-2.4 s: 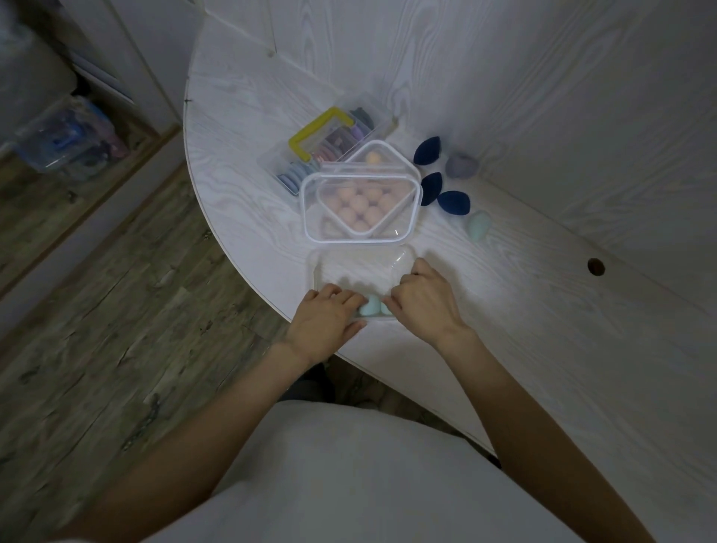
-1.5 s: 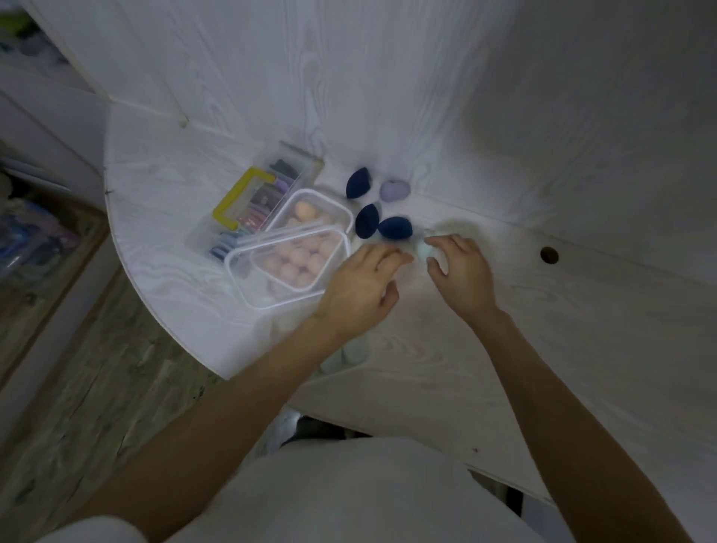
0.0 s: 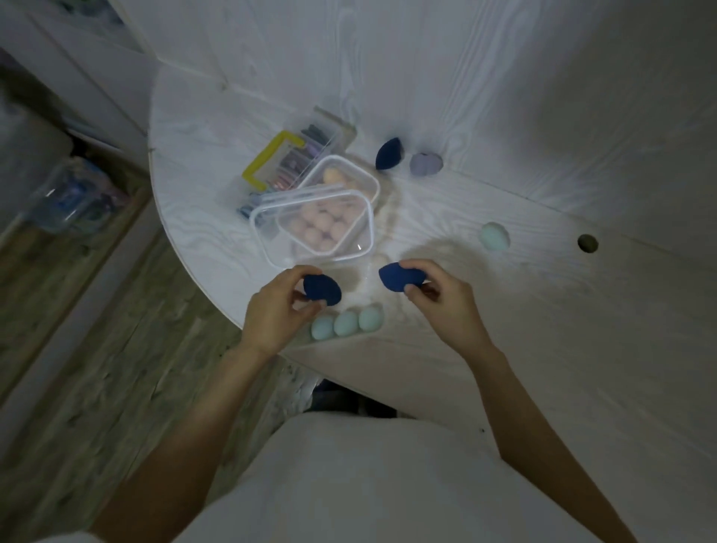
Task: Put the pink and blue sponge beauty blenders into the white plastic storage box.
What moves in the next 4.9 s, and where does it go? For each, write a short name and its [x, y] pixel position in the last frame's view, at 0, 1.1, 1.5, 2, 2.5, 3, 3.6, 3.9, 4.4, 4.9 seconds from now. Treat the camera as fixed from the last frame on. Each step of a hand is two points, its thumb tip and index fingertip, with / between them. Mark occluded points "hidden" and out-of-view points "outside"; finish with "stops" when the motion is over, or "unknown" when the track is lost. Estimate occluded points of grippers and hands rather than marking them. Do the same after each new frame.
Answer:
dark blue makeup sponge: [322, 289] [309, 310] [308, 319] hidden hidden hidden hidden hidden hidden hidden
dark blue makeup sponge: [400, 277] [327, 295] [324, 313] [325, 303] [335, 276] [336, 282] [336, 279] [335, 288] stops
dark blue makeup sponge: [389, 154] [389, 154] [389, 154] [389, 154] [392, 168] [367, 256] [355, 268] [355, 279] [368, 279] [368, 279]
lavender makeup sponge: [426, 163] [426, 163] [426, 163] [426, 163] [426, 163] [426, 163] [426, 163] [426, 163] [426, 163] [425, 203]
left hand: [326, 301]/[319, 275] [304, 325]/[295, 315] [324, 334]/[309, 308] [339, 347]/[331, 299] [353, 319]/[339, 280] [355, 321]/[341, 278] [333, 284]/[335, 272] [341, 298]/[339, 281] [354, 327]/[352, 275] [353, 324]/[352, 277]
right hand: [410, 287]/[401, 265] [330, 304]/[340, 283] [319, 311]/[330, 298] [411, 229]/[400, 227] [409, 170]/[394, 151] [382, 260]/[368, 241] [375, 286]/[367, 272] [367, 275]/[366, 272] [396, 250]/[389, 244] [433, 222]/[434, 204]

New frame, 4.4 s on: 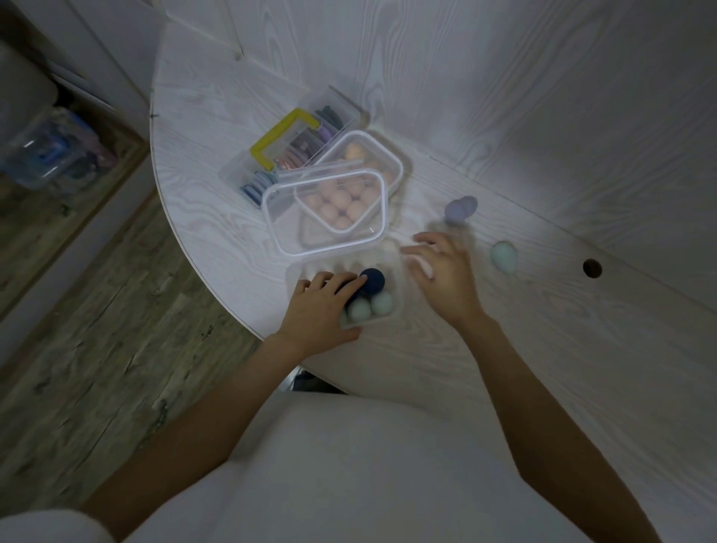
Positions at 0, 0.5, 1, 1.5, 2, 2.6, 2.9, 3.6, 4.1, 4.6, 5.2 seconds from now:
dark blue makeup sponge: [372, 281] [372, 281] [372, 281] [372, 281] [372, 281] [372, 281] [372, 281] [372, 281] [372, 281] [372, 281] [387, 274]
lavender makeup sponge: [460, 209] [451, 214] [358, 266] [360, 270] [365, 267] [365, 267] [365, 267] [365, 267] [365, 267] [365, 267] [372, 256]
mint green makeup sponge: [504, 256] [504, 256] [504, 256] [504, 256] [505, 253] [332, 263] [334, 265] [339, 269] [339, 269] [339, 269] [342, 260]
clear lid with white rim: [326, 213] [326, 213] [326, 213] [326, 213] [326, 213] [326, 213] [326, 213] [343, 207] [348, 285] [347, 284] [358, 277]
left hand: [358, 331]/[360, 277] [356, 328]/[360, 279] [356, 328]/[359, 289] [354, 335]/[351, 286] [357, 329]/[343, 277] [334, 327]/[325, 283] [335, 327]/[326, 281] [295, 199]/[278, 170] [322, 307]/[284, 255] [324, 309]/[299, 255] [318, 279]/[303, 248]
right hand: [410, 258]/[403, 251] [448, 231]/[451, 213] [355, 272]/[358, 262] [373, 295]/[378, 282] [492, 278]/[493, 260] [349, 295]/[344, 282] [339, 273]/[337, 266] [407, 180]/[419, 158] [359, 328]/[370, 284] [360, 325]/[367, 273] [398, 287]/[416, 267]

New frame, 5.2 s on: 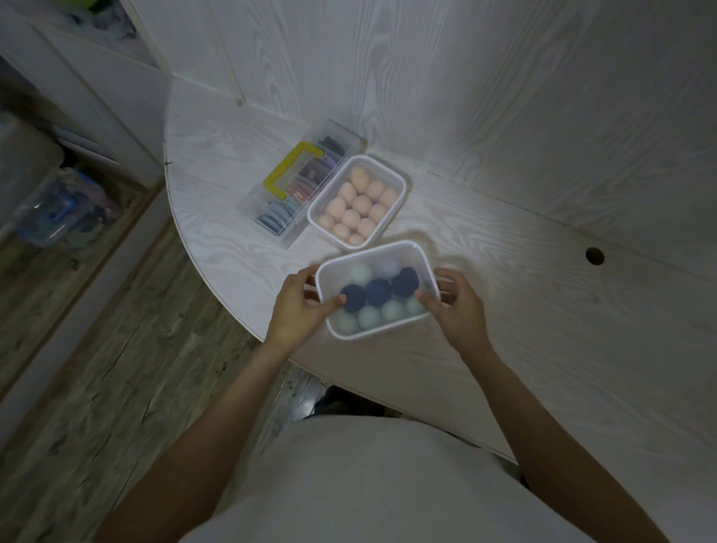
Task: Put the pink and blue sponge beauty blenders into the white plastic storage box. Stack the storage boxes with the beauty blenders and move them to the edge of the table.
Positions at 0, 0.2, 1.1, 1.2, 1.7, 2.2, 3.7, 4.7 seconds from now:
dark blue makeup sponge: [353, 298] [350, 233] [384, 220] [427, 235] [703, 363] outside hidden hidden
dark blue makeup sponge: [379, 291] [374, 214] [421, 198] [477, 224] outside outside hidden hidden
dark blue makeup sponge: [404, 282] [402, 200] [437, 198] [487, 225] outside outside hidden hidden
lavender makeup sponge: [388, 268] [381, 189] [418, 183] [471, 205] outside outside hidden hidden
mint green makeup sponge: [361, 274] [352, 203] [392, 192] [443, 208] outside outside hidden hidden
clear storage box for blue and mint sponges: [376, 292] [375, 220] [412, 206] [461, 228] outside outside hidden outside
clear lid with white rim: [376, 289] [375, 215] [413, 202] [462, 224] outside outside hidden outside
storage box of pink sponges: [357, 202] [357, 202] [404, 227] [448, 248] [713, 388] outside outside outside
clear case with yellow handle: [300, 181] [300, 181] [300, 181] [300, 181] [300, 181] [300, 181] [300, 181] [559, 280]
left hand: [342, 293]/[324, 267] [331, 243]/[310, 212] [373, 222]/[360, 207] [415, 234]/[403, 216] outside/[700, 340] outside [352, 247]/[325, 209] [506, 312]/[538, 250]
right hand: [418, 292]/[432, 272] [423, 214]/[430, 205] [458, 199]/[471, 187] [512, 235]/[527, 224] outside outside [434, 257]/[432, 243] [585, 302]/[607, 311]

